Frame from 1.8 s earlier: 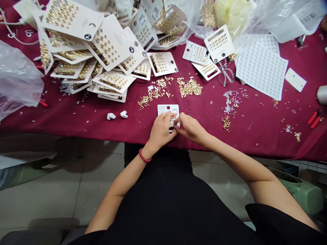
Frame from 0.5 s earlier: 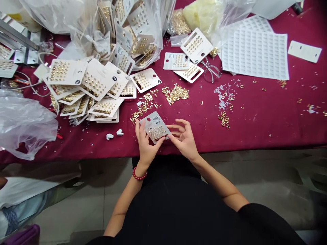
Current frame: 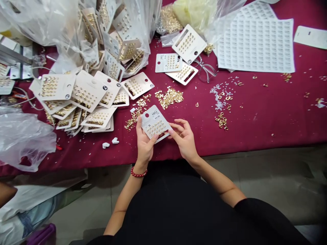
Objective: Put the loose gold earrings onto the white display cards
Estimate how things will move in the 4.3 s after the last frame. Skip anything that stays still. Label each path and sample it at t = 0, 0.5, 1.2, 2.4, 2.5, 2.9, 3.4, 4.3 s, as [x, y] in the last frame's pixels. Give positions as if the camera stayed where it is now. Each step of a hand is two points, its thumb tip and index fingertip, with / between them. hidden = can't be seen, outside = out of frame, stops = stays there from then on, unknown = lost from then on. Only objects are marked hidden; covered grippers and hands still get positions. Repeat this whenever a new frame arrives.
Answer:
white earring display card: [156, 125] [163, 121] [149, 129] [153, 135] [152, 134] [148, 132] [144, 132] [142, 131]
small gold earring: hidden hidden hidden [195, 105] [195, 107] [190, 112] [152, 146] [153, 138]
left hand: [158, 134]/[138, 116] [166, 127]/[142, 110] [136, 119]/[157, 116] [145, 125]/[164, 119] [143, 124]/[161, 116] [134, 127]/[147, 108] [137, 131]/[138, 110] [144, 127]/[128, 115]
right hand: [168, 130]/[174, 123] [226, 116]/[228, 110] [212, 120]/[218, 119] [197, 108]/[194, 105] [197, 109]/[193, 106] [193, 114]/[197, 114] [154, 147]/[159, 143] [156, 143]/[168, 139]

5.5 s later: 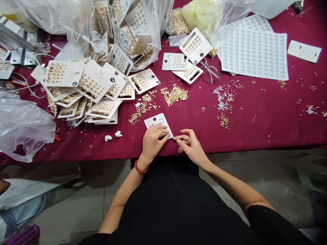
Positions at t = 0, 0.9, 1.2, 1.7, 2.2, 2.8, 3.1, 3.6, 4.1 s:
left hand: [170, 134]/[169, 133] [168, 133]/[166, 127] stops
right hand: [177, 139]/[181, 133] [156, 105]/[156, 108] [155, 104]/[156, 107] [172, 131]/[170, 132] [170, 131]/[168, 133] [170, 132]/[168, 133] stops

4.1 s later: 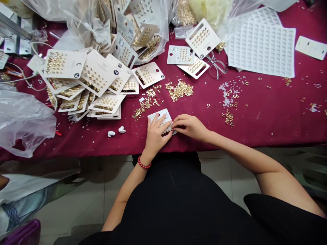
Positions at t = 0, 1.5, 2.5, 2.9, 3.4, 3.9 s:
left hand: [171, 130]/[172, 122] [172, 131]/[172, 122] [171, 130]/[167, 115] stops
right hand: [173, 128]/[172, 129] [174, 128]/[172, 130] [174, 128]/[172, 130] [174, 129]/[171, 131] [174, 129]/[178, 126] [173, 130]/[180, 123]

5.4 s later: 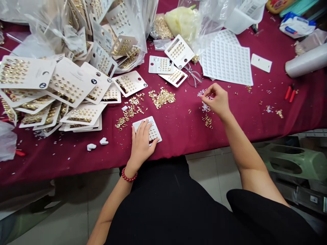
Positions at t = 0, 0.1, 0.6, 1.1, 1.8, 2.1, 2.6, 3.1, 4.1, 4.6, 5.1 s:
right hand: [201, 96]/[207, 95] [207, 91]/[210, 88] [204, 91]/[204, 87] [184, 105]/[191, 104] [157, 135]/[161, 135] [157, 134]/[162, 137] [158, 133]/[161, 137] [156, 133]/[159, 138] [156, 136]/[157, 134] stops

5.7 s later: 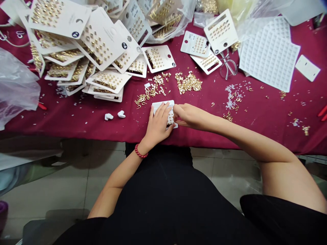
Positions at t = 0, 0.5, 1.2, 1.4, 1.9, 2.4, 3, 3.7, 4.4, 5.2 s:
white earring display card: [165, 114] [165, 115] [164, 114] [166, 113] [167, 117] [152, 109] outside [67, 22] stops
white earring display card: [138, 23] [138, 23] [138, 23] [138, 23] [138, 23] [138, 23] [138, 23] [143, 25] outside [175, 110]
left hand: [177, 122]/[172, 107] [176, 123]/[172, 108] [175, 123]/[173, 108] [174, 123]/[173, 108] [178, 131]/[177, 113] [150, 121]/[149, 102] outside [143, 28]/[144, 27] outside [177, 121]/[168, 110]
right hand: [175, 120]/[174, 117] [176, 119]/[172, 118] [174, 120]/[169, 116] [174, 120]/[169, 118] [186, 121]/[190, 121] [196, 127]/[197, 131] [197, 127]/[198, 132] [194, 128]/[195, 134] [191, 131]/[191, 135] [189, 128]/[193, 120]

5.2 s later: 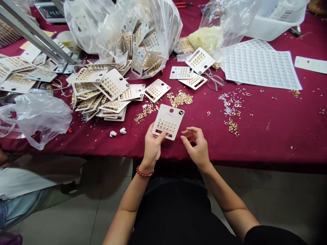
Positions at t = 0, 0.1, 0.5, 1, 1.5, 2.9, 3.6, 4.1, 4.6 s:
white earring display card: [168, 122] [169, 121] [165, 124] [134, 131] [126, 132] [157, 129] [158, 133] [157, 132] [168, 124]
small gold earring: hidden hidden hidden hidden [141, 119] [167, 135] [167, 137] [167, 136] hidden
left hand: [168, 130]/[160, 122] [169, 129]/[161, 122] [170, 130]/[162, 124] [141, 136]/[135, 127] [129, 134]/[120, 126] [155, 129]/[153, 124] [157, 131]/[154, 126] [156, 132]/[153, 126] [165, 137]/[164, 127]
right hand: [182, 137]/[186, 129] [178, 136]/[181, 127] [174, 135]/[177, 127] [169, 139]/[168, 133] [141, 120]/[143, 122] [168, 136]/[167, 135] [165, 150]/[167, 137] [174, 140]/[167, 136] [170, 139]/[169, 136]

